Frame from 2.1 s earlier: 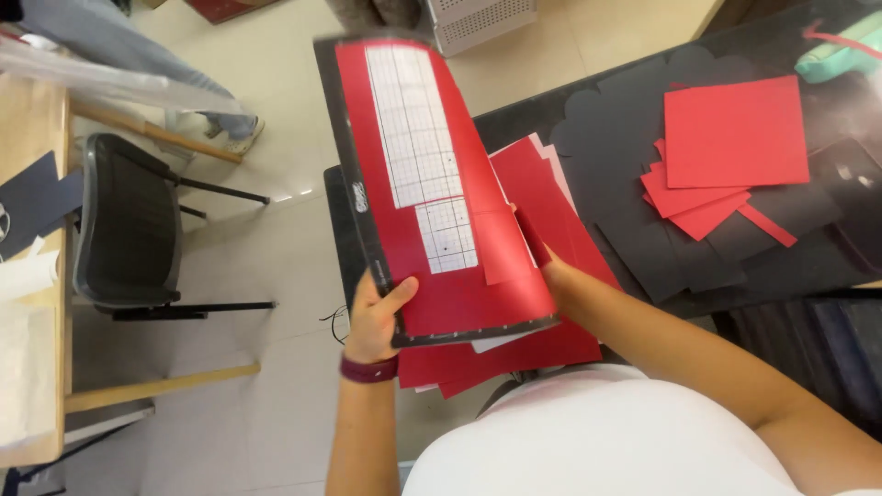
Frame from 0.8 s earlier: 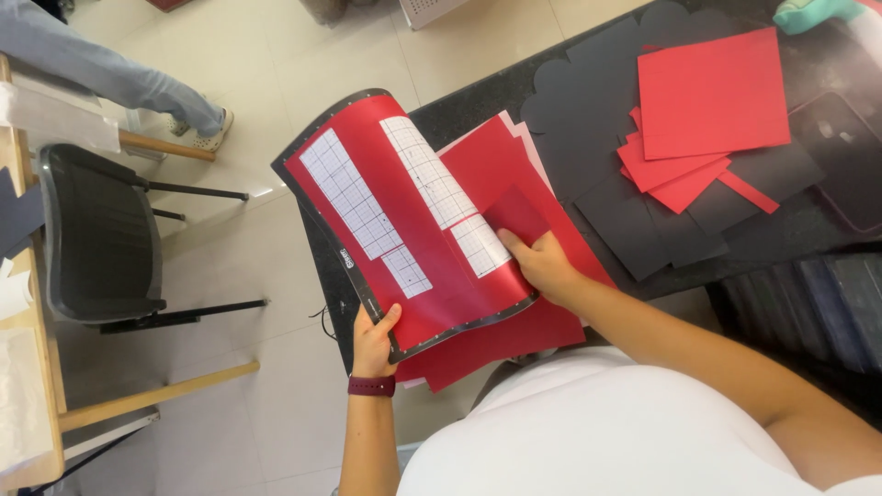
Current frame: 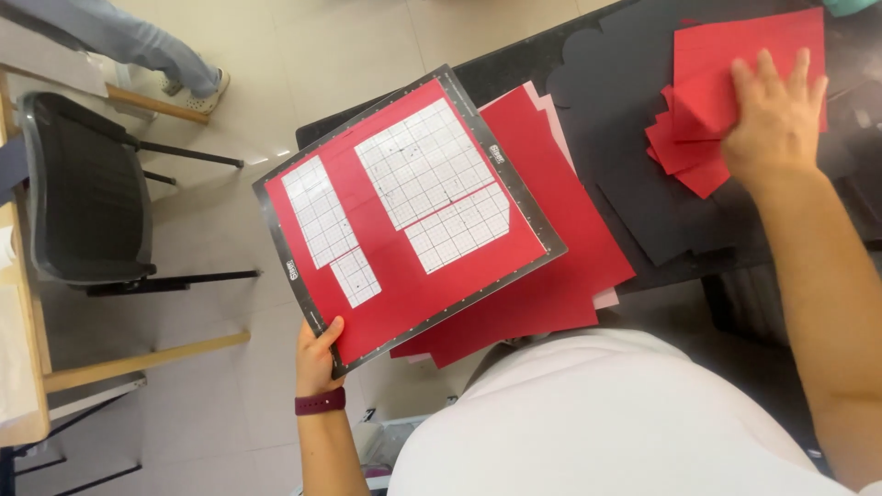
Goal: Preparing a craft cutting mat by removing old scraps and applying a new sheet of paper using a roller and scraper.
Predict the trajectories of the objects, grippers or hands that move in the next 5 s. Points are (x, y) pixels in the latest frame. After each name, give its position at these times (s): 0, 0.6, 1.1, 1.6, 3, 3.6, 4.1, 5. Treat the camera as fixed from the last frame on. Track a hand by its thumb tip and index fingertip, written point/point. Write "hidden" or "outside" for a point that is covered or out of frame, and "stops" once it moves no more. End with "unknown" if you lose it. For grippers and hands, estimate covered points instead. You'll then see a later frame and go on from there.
black-bordered grid cutting mat: (407, 220) (410, 175) (437, 168) (452, 163) (425, 155) (464, 159) (463, 158) (445, 169)
red cardstock sheet with cut-out windows: (393, 227) (397, 183) (421, 171) (431, 166) (412, 159) (445, 161) (446, 163) (429, 172)
small red paper heart: hidden hidden (503, 261) (508, 268) (510, 253) (522, 250) (596, 170) hidden
small red paper rectangle: (391, 276) (373, 212) (389, 202) (399, 203) (386, 190) (410, 196) (412, 195) (391, 195)
left hand: (339, 315)/(333, 293) (332, 323)/(382, 260) (502, 272)/(484, 241) (504, 282)/(491, 255) (513, 267)/(487, 233) (520, 274)/(502, 250) (515, 275)/(496, 249) (397, 227)/(383, 212)
right hand: (747, 137)/(736, 62) (523, 228)/(530, 184) (502, 258)/(500, 245) (504, 273)/(504, 257) (509, 257)/(511, 234) (523, 252)/(528, 251) (609, 165)/(607, 161) (535, 226)/(533, 183)

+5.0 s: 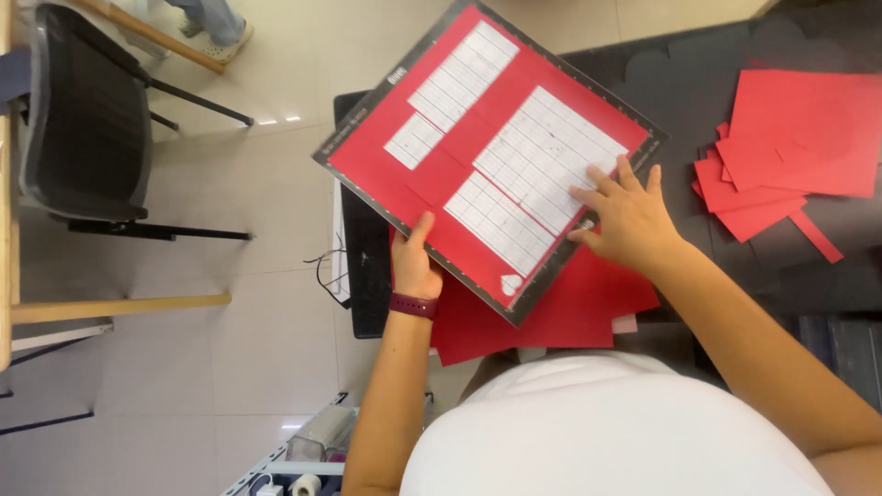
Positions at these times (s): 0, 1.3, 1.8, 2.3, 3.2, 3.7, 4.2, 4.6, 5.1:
black-bordered grid cutting mat: (492, 163) (513, 195) (498, 191) (513, 149) (427, 193) (472, 178) (510, 196) (508, 196) (557, 178)
red cardstock sheet with cut-out windows: (475, 163) (501, 197) (481, 193) (502, 164) (442, 207) (478, 194) (517, 212) (517, 213) (564, 187)
small red paper rectangle: (434, 179) (732, 92) (793, 129) (793, 129) (793, 129) (793, 129) (793, 129) (793, 129) hidden
small red paper rectangle: hidden hidden hidden hidden (501, 192) (529, 198) (583, 197) (701, 131) (761, 144)
small red paper rectangle: hidden hidden hidden hidden (442, 226) (483, 208) (530, 221) (532, 220) (589, 198)
left hand: (433, 213)/(418, 195) (487, 279)/(467, 250) (477, 276)/(459, 245) (298, 305)/(295, 261) (383, 246)/(380, 221) (447, 203)/(447, 170) (498, 221)/(496, 204) (498, 216)/(499, 202) (553, 172)/(570, 188)
right hand: (569, 236)/(574, 193) (741, 126)/(746, 84) (635, 180)/(688, 154) (643, 88)/(638, 56) (482, 93)/(481, 35) (515, 222)/(492, 181) (576, 193)/(567, 206) (702, 146)/(695, 129) (590, 217)/(615, 166)

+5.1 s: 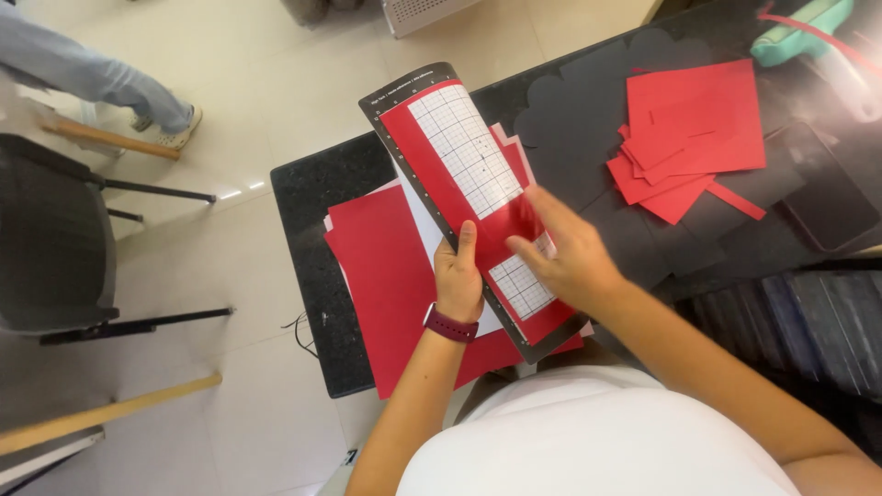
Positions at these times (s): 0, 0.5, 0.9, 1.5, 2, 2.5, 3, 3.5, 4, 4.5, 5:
black-bordered grid cutting mat: (471, 214) (514, 186) (513, 193) (498, 205) (484, 211) (495, 189) (523, 176) (517, 171) (519, 171) (524, 178) (529, 178)
red cardstock sheet with cut-out windows: (480, 220) (517, 190) (519, 200) (498, 215) (484, 221) (500, 196) (557, 148) (561, 140) (569, 140) (574, 155) (560, 165)
small red paper rectangle: (507, 225) (540, 206) (557, 187) (567, 187) (655, 142) (683, 122) stops
left hand: (466, 210)/(486, 220) (512, 180)/(530, 187) (512, 188)/(525, 196) (480, 205)/(498, 207) (461, 226)/(473, 214) (481, 188)/(506, 213) (550, 158)/(557, 189) (563, 156)/(569, 189) (574, 154)/(578, 187) (583, 168)/(583, 196) (556, 182)/(572, 195)
right hand: (518, 239)/(531, 188) (537, 202)/(548, 176) (557, 194)/(561, 194) (587, 177)/(581, 196) (673, 161)/(664, 109) (503, 246)/(509, 191) (564, 204)/(569, 164) (584, 194)/(580, 170) (595, 188)/(584, 170) (614, 185)/(609, 169) (578, 207)/(584, 171)

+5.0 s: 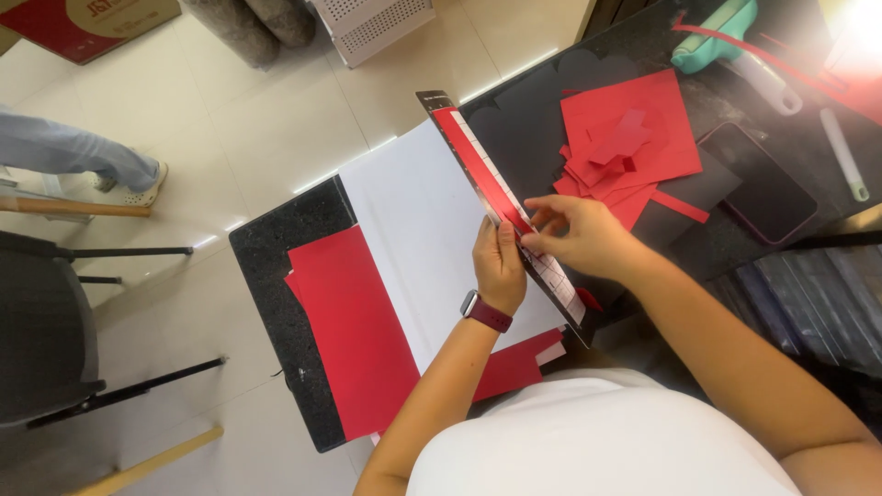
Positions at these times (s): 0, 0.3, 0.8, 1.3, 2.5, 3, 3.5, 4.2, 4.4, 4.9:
black-bordered grid cutting mat: (475, 220) (468, 231) (403, 296) (326, 355) (455, 252) (454, 255) (454, 255) (446, 258) stops
red cardstock sheet with cut-out windows: (503, 204) (482, 217) (414, 255) (308, 313) (495, 200) (485, 212) (473, 231) (457, 251) (454, 254) (449, 260)
long red paper strip: (493, 190) (510, 231) (451, 256) (378, 285) (512, 187) (528, 180) (526, 193) (514, 214) (522, 202) (552, 188)
left hand: (501, 222)/(520, 230) (493, 243)/(517, 236) (373, 260)/(350, 225) (131, 316)/(194, 326) (499, 215)/(470, 173) (490, 236)/(458, 195) (474, 259)/(443, 215) (446, 290)/(415, 242) (442, 291)/(411, 242) (435, 299)/(404, 250)
right hand: (526, 243)/(528, 205) (507, 258)/(505, 215) (500, 329)/(440, 259) (468, 317)/(402, 299) (508, 192)/(504, 183) (535, 192)/(544, 208) (530, 213)/(546, 227) (526, 243)/(538, 256) (532, 235)/(546, 246) (544, 235)/(550, 247)

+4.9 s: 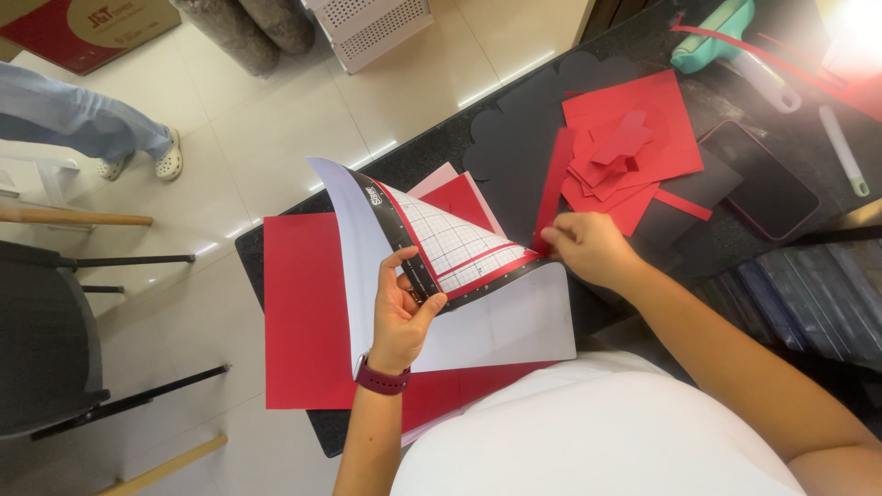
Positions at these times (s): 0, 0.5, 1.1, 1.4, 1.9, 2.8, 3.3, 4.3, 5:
black-bordered grid cutting mat: (448, 262) (436, 270) (441, 280) (445, 277) (363, 235) (394, 274) (395, 281) (404, 284) (416, 290)
red cardstock sheet with cut-out windows: (455, 259) (443, 284) (476, 250) (486, 219) (518, 163) (407, 237) (444, 224) (448, 251) (470, 253)
long red paper strip: (554, 186) (696, 101) (631, 138) stops
left hand: (442, 298)/(411, 250) (416, 326)/(388, 281) (472, 272)/(446, 220) (480, 272)/(450, 217) (285, 432)/(237, 408) (291, 362)/(246, 372) (378, 170)/(344, 136) (432, 251)/(420, 254) (424, 258)/(445, 217)
right hand: (548, 232)/(554, 244) (682, 131)/(666, 100) (482, 280)/(467, 229) (517, 231)/(502, 226) (615, 68)/(590, 86) (461, 209)/(464, 222) (494, 243)/(486, 181) (504, 232)/(453, 183) (477, 230)/(479, 222)

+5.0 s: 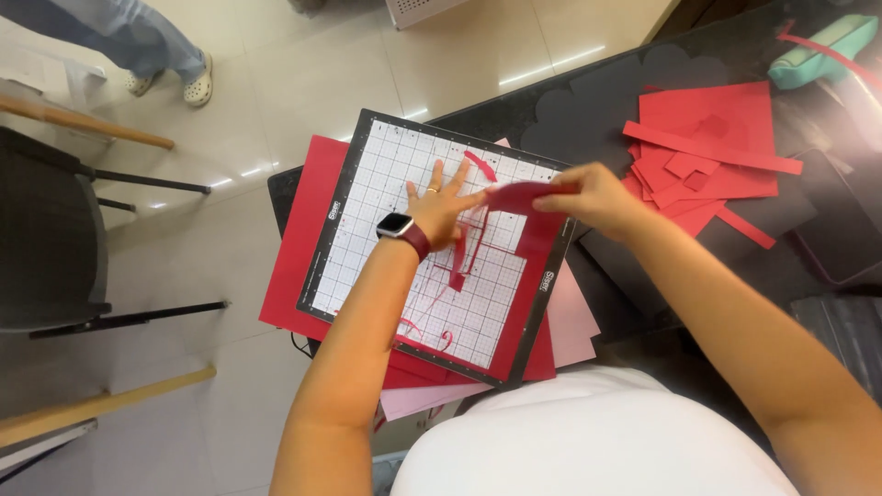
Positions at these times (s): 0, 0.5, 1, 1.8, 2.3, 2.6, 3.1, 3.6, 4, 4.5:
red cardstock sheet with cut-out windows: (517, 234) (447, 299) (417, 278) (459, 246) (415, 286) (409, 296) (433, 288) (432, 287) (420, 283) (36, 414)
left hand: (459, 231)/(490, 194) (461, 239)/(491, 185) (445, 229)/(442, 204) (465, 352)/(465, 359) (413, 318)/(422, 326) (453, 343)/(456, 342) (472, 342)/(472, 341) (471, 339)/(467, 340) (436, 293)/(435, 289) (160, 365)/(155, 354)
right hand: (530, 212)/(532, 204) (473, 347)/(503, 355) (514, 241)/(504, 259) (514, 165)/(513, 172) (499, 313)/(479, 302) (478, 343)/(488, 338) (482, 287)/(483, 273) (480, 263)/(481, 269) (502, 272)/(494, 271) (501, 256)/(506, 256)

